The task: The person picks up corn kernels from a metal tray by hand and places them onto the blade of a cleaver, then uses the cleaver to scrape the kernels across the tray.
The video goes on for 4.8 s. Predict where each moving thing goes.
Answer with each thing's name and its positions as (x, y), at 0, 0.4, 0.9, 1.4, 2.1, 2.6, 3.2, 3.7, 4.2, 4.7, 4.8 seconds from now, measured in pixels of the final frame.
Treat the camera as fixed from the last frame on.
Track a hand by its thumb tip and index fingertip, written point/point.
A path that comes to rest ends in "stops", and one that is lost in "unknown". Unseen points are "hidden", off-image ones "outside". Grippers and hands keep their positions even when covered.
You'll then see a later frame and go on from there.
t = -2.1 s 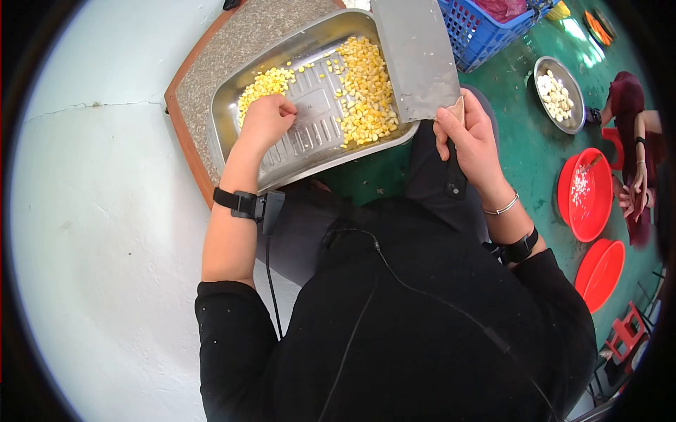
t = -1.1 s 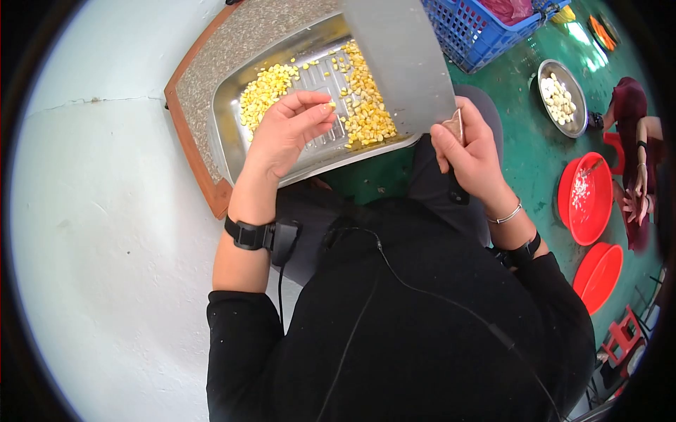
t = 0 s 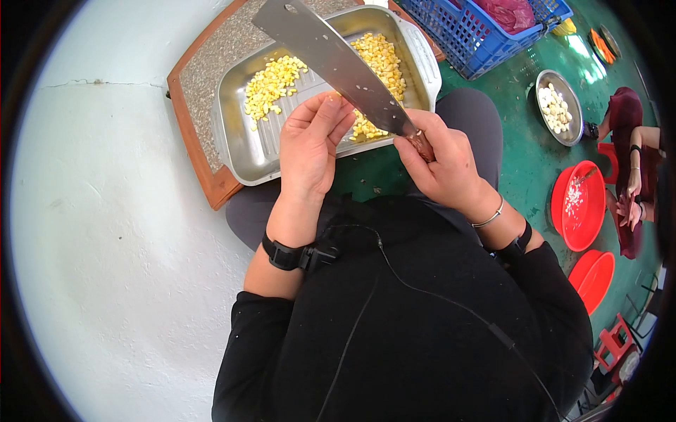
steel cleaver: (340, 65) (333, 70) (377, 52) (387, 50) (366, 60) (336, 75) (309, 102) (311, 91) (331, 76) (377, 58) (389, 54)
yellow corn kernel: hidden hidden hidden (294, 91) (321, 107) (317, 103) (326, 124) (340, 125) (359, 117) hidden hidden
left hand: (329, 98)/(338, 96) (337, 102)/(343, 98) (326, 126)/(328, 120) (290, 97)/(291, 87) (315, 111)/(312, 110) (312, 107)/(318, 101) (318, 127)/(325, 120) (334, 129)/(339, 121) (355, 119)/(355, 117) (364, 113)/(370, 108) (361, 109)/(368, 104)
right hand: (401, 142)/(399, 116) (399, 141)/(394, 115) (415, 123)/(417, 97) (425, 121)/(428, 98) (412, 132)/(415, 109) (395, 147)/(395, 122) (382, 160)/(370, 140) (384, 156)/(376, 135) (398, 145)/(393, 122) (414, 127)/(418, 105) (418, 121)/(425, 100)

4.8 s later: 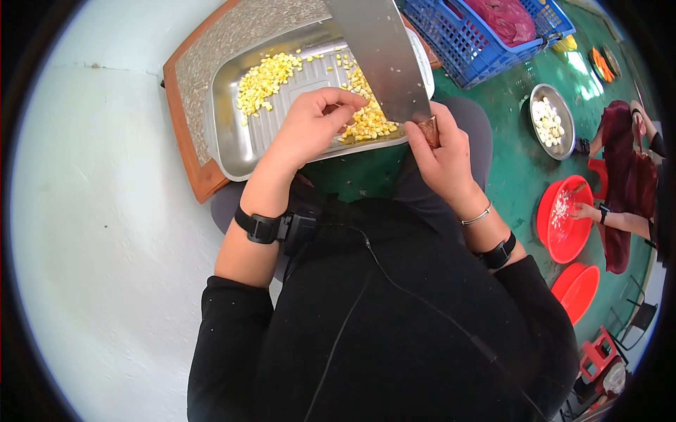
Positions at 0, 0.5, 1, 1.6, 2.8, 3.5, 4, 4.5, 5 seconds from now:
steel cleaver: (384, 58) (393, 57) (384, 62) (340, 68) (340, 68) (388, 57) (411, 63) (414, 50) (327, 80)
yellow corn kernel: hidden (327, 138) (344, 110) (336, 106) (349, 111) hidden hidden hidden hidden
yellow corn kernel: hidden hidden hidden hidden hidden hidden hidden (283, 113) (315, 110)
left hand: (352, 111)/(360, 107) (321, 139)/(319, 133) (341, 120)/(342, 120) (330, 108)/(334, 107) (348, 117)/(345, 111) (337, 110)/(338, 104) (255, 113)/(255, 103) (281, 116)/(275, 113) (310, 115)/(312, 105)
right hand: (408, 126)/(416, 106) (413, 126)/(422, 107) (412, 134)/(419, 111) (391, 149)/(393, 124) (390, 144)/(392, 118) (410, 123)/(416, 103) (428, 112)/(427, 93) (431, 111)/(434, 86) (382, 157)/(378, 124)

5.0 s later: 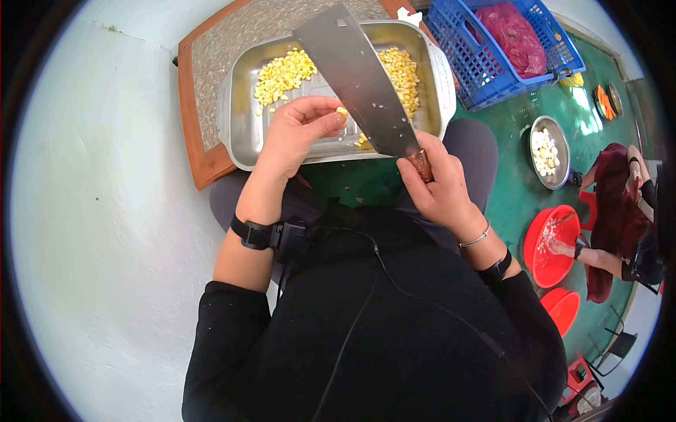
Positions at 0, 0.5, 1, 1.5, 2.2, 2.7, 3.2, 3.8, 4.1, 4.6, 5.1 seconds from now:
steel cleaver: (363, 84) (334, 107) (320, 120) (327, 109) (334, 110) (333, 113) (338, 111) (423, 75) (447, 71) (448, 66) (320, 70)
yellow corn kernel: (342, 111) (336, 120) (344, 122) (354, 113) (360, 113) hidden hidden hidden hidden hidden hidden
left hand: (337, 115)/(340, 105) (332, 125)/(336, 113) (338, 125)/(347, 112) (349, 121)/(355, 105) (352, 118)/(358, 106) (358, 127)/(366, 114) (368, 123)/(371, 119) (376, 89)/(397, 90) (383, 93)/(402, 94) (308, 140)/(322, 133) (341, 206)/(340, 205)
right hand: (404, 166)/(406, 135) (397, 173)/(388, 149) (395, 172)/(382, 147) (401, 162)/(390, 140) (406, 161)/(397, 139) (405, 162)/(395, 140) (409, 160)/(397, 140) (437, 130)/(432, 123) (455, 123)/(451, 118) (457, 132)/(456, 120) (373, 104)/(370, 88)

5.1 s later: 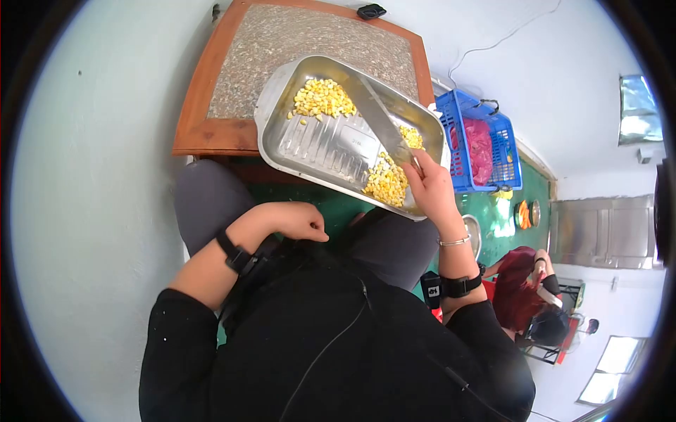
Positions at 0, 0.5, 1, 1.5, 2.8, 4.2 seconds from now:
steel cleaver: (380, 120) (354, 132) (355, 131) (353, 137) (352, 142) (359, 138)
left hand: (328, 236)/(319, 236) (316, 221)/(306, 218) (334, 212)/(343, 196) (346, 204)/(352, 195) (338, 212)/(345, 196) (342, 230)/(338, 222)
right hand: (406, 168)/(409, 155) (394, 162)/(396, 152) (391, 158)/(393, 151) (388, 164)/(388, 156) (384, 170)/(388, 168) (392, 171)/(396, 165)

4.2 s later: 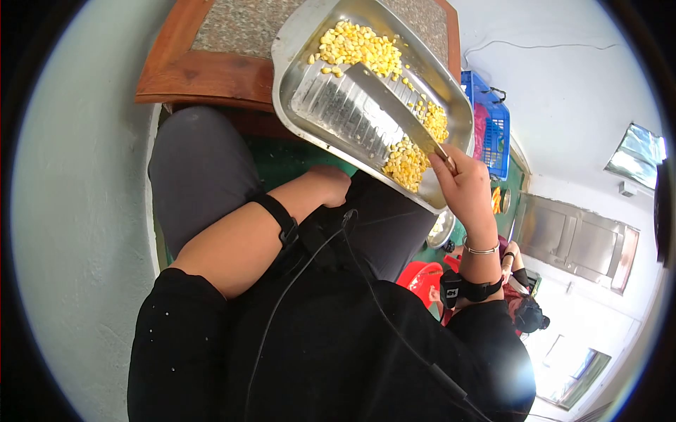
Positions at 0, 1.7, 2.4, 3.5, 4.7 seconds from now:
steel cleaver: (397, 110) (382, 90) (408, 116) (389, 104) (431, 110)
right hand: (431, 160)/(434, 153) (418, 131)/(428, 137) (444, 159)/(453, 162) (430, 148)/(438, 150) (479, 170)/(477, 143)

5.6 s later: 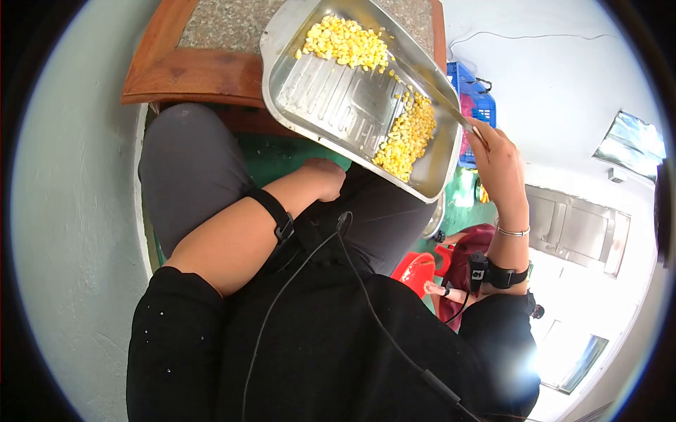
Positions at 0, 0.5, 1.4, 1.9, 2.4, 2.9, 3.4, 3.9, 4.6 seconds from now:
steel cleaver: (431, 91) (424, 89) (428, 118) (420, 121) (411, 114) (386, 92) (360, 82) (356, 81) hidden
right hand: (471, 137)/(472, 122) (464, 133)/(463, 121) (470, 166)/(470, 160) (462, 167)/(463, 162) (448, 161)/(454, 166) (424, 138)/(430, 133) (405, 121)/(412, 115) (400, 117)/(410, 119) unknown

